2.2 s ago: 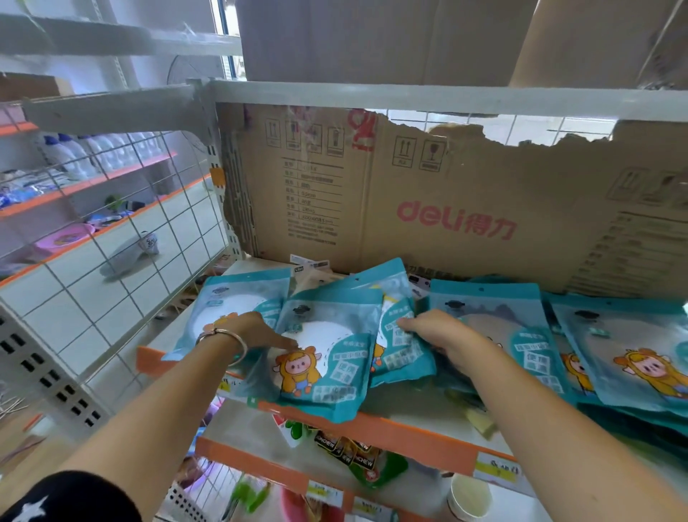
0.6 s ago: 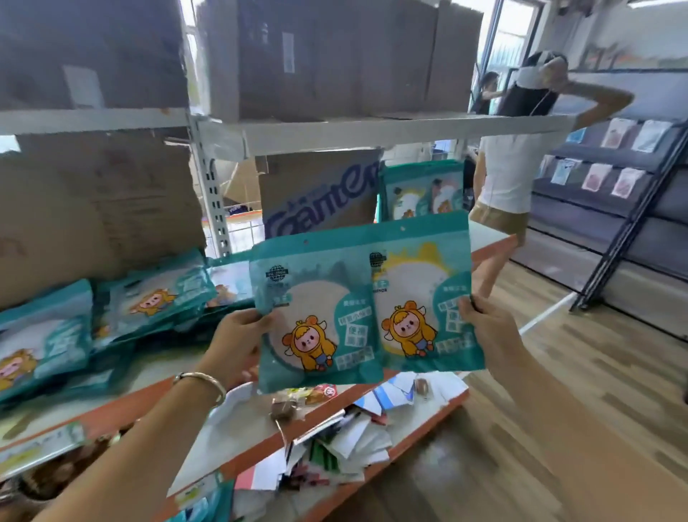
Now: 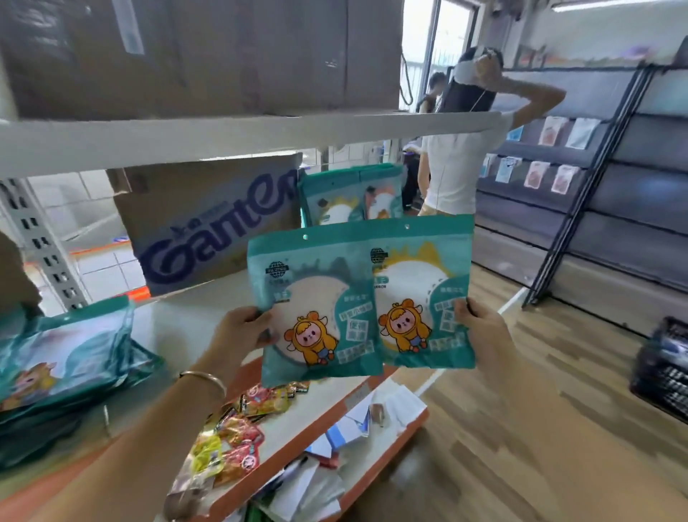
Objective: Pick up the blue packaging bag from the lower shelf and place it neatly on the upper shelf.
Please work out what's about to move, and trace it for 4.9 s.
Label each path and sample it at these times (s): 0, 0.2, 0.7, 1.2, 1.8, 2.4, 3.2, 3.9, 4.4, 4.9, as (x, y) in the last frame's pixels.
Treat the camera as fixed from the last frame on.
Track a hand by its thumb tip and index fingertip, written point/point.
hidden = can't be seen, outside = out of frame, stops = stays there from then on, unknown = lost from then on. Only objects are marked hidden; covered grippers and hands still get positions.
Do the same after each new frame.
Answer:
teal cartoon bag with grey mirror: (316, 307) (337, 285) (366, 252) (352, 237) (337, 223) stops
teal cartoon bag with yellow mirror: (421, 293) (435, 272) (443, 234) (417, 217) (393, 205) (381, 210) (382, 209) (383, 209) (383, 209) hidden
left hand: (269, 317)/(275, 320) (300, 292)/(304, 291) (349, 256)/(347, 258) (343, 242)/(340, 244) (333, 226)/(327, 227) (345, 239)/(323, 236) (340, 251)/(338, 251) (369, 278)/(360, 275) (398, 316)/(369, 301) (280, 459)/(235, 443)
right hand: (456, 301)/(445, 301) (465, 281)/(457, 280) (463, 239)/(460, 240) (440, 217)/(435, 221) (411, 205)/(407, 208) (390, 227)/(398, 215) (403, 232)/(405, 217) (417, 254)/(411, 255) (436, 281)/(426, 265) (340, 344)/(324, 332)

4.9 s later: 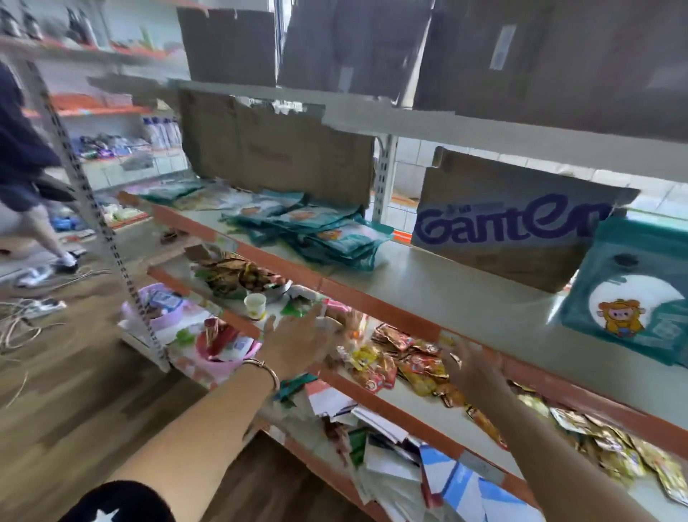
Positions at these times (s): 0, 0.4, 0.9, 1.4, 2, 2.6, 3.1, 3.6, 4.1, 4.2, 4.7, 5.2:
teal cartoon bag with dark mirror: (267, 207) (267, 207) (267, 207) (265, 211) (248, 212) (242, 212) (240, 210) (228, 207) (220, 207) (217, 203) (242, 174) (309, 207)
teal cartoon bag with grey mirror: hidden hidden hidden hidden hidden (278, 208) (261, 192) (249, 209) (248, 214) (243, 211) (267, 184) (334, 232)
left hand: (325, 328)/(325, 304) (218, 276)/(220, 274) (219, 228)/(221, 222) (235, 202)/(235, 203) (225, 203)/(220, 206) (219, 200)/(216, 207) (218, 197)/(216, 206) (214, 197)/(217, 203) (206, 196)/(210, 202) (204, 193)/(208, 197) (223, 172)/(228, 173) (284, 199)/(286, 199)
right hand: (444, 350)/(452, 338) (297, 288)/(301, 282) (254, 219)/(261, 211) (271, 206)/(281, 210) (265, 211)/(267, 213) (268, 225)/(284, 211) (252, 194)/(254, 194) (255, 211)/(264, 214) (249, 209)/(269, 218) (246, 208)/(261, 217) (279, 179)/(278, 187) (343, 236)/(339, 242)

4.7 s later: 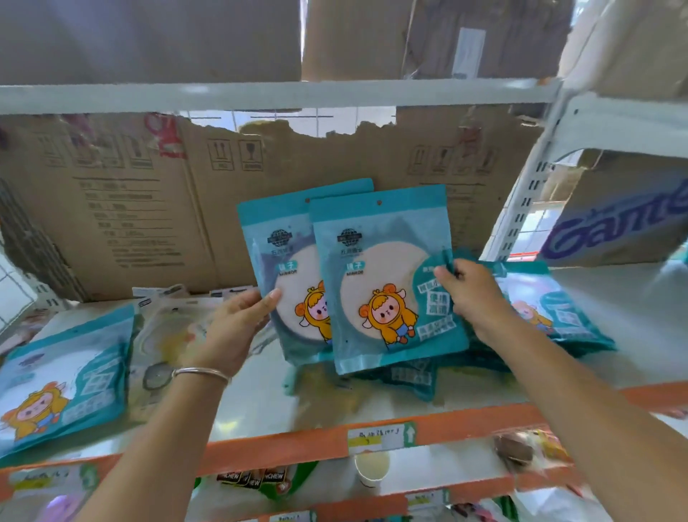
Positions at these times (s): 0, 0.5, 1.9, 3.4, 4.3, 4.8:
teal cartoon bag with dark mirror: (292, 274) (555, 300) outside outside outside outside
teal cartoon bag with grey mirror: (389, 280) outside outside outside outside outside
left hand: (279, 294)/(289, 292) (528, 310)/(540, 309) outside outside outside outside
right hand: (433, 266)/(430, 280) outside outside outside outside outside

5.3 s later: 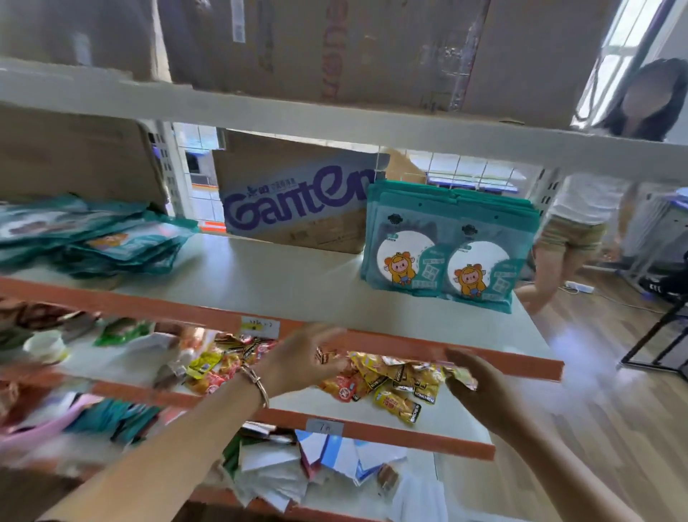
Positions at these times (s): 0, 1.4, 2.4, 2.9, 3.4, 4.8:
teal cartoon bag with round mirror: hidden outside (39, 209) (44, 219) (47, 224) (7, 206)
left hand: (354, 363)/(349, 326) outside (33, 227)/(25, 225) (40, 229)/(21, 233) (43, 244)/(32, 242) (4, 200)/(26, 215)
right hand: (449, 384)/(444, 357) outside/(20, 288) (86, 224)/(97, 217) (106, 225)/(106, 233) (87, 221)/(94, 231) (108, 201)/(111, 208)

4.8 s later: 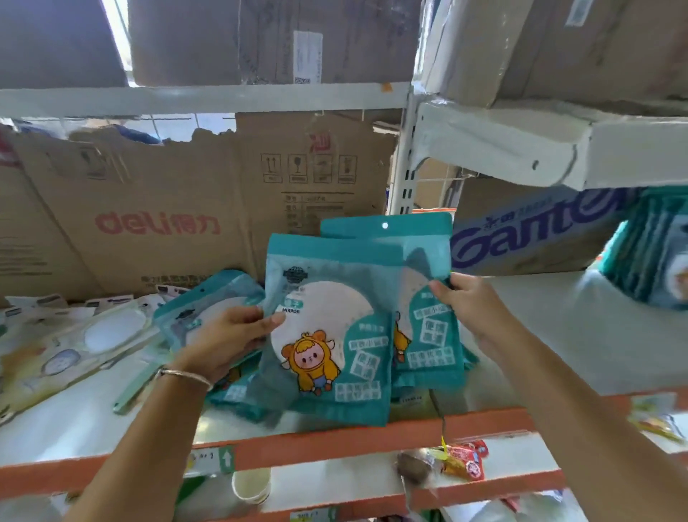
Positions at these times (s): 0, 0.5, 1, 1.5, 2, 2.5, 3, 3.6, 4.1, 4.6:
teal cartoon bag with round mirror: (328, 328) (514, 335) outside outside outside outside outside outside outside outside
teal cartoon bag with round mirror: (417, 301) (661, 358) outside outside outside outside outside outside outside outside
left hand: (290, 315)/(289, 324) (457, 318)/(462, 327) outside outside outside outside (687, 270)/(676, 270) (686, 272)/(676, 265) (683, 262)/(677, 256) outside/(662, 283)
right hand: (429, 283)/(424, 291) outside outside outside outside outside outside outside outside outside

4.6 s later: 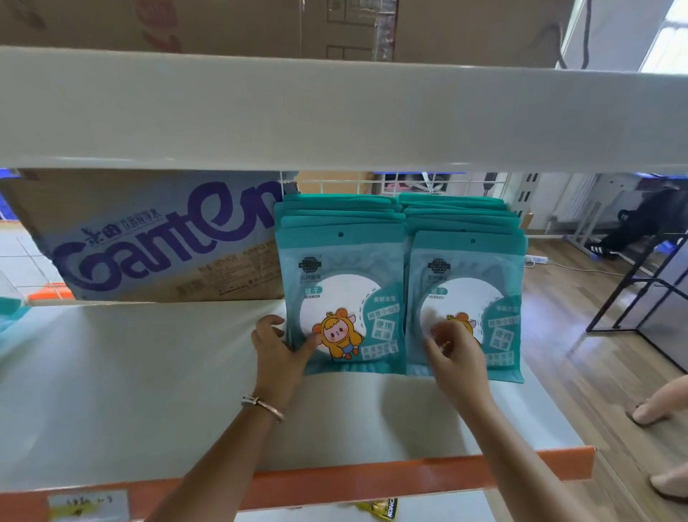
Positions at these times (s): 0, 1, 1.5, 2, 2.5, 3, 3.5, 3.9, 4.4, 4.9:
left hand: (321, 335)/(283, 319) (316, 369)/(316, 362) (256, 459)/(265, 430) outside unknown
right hand: (425, 339)/(431, 339) (426, 368)/(428, 365) (394, 456)/(391, 444) outside outside outside outside outside outside outside

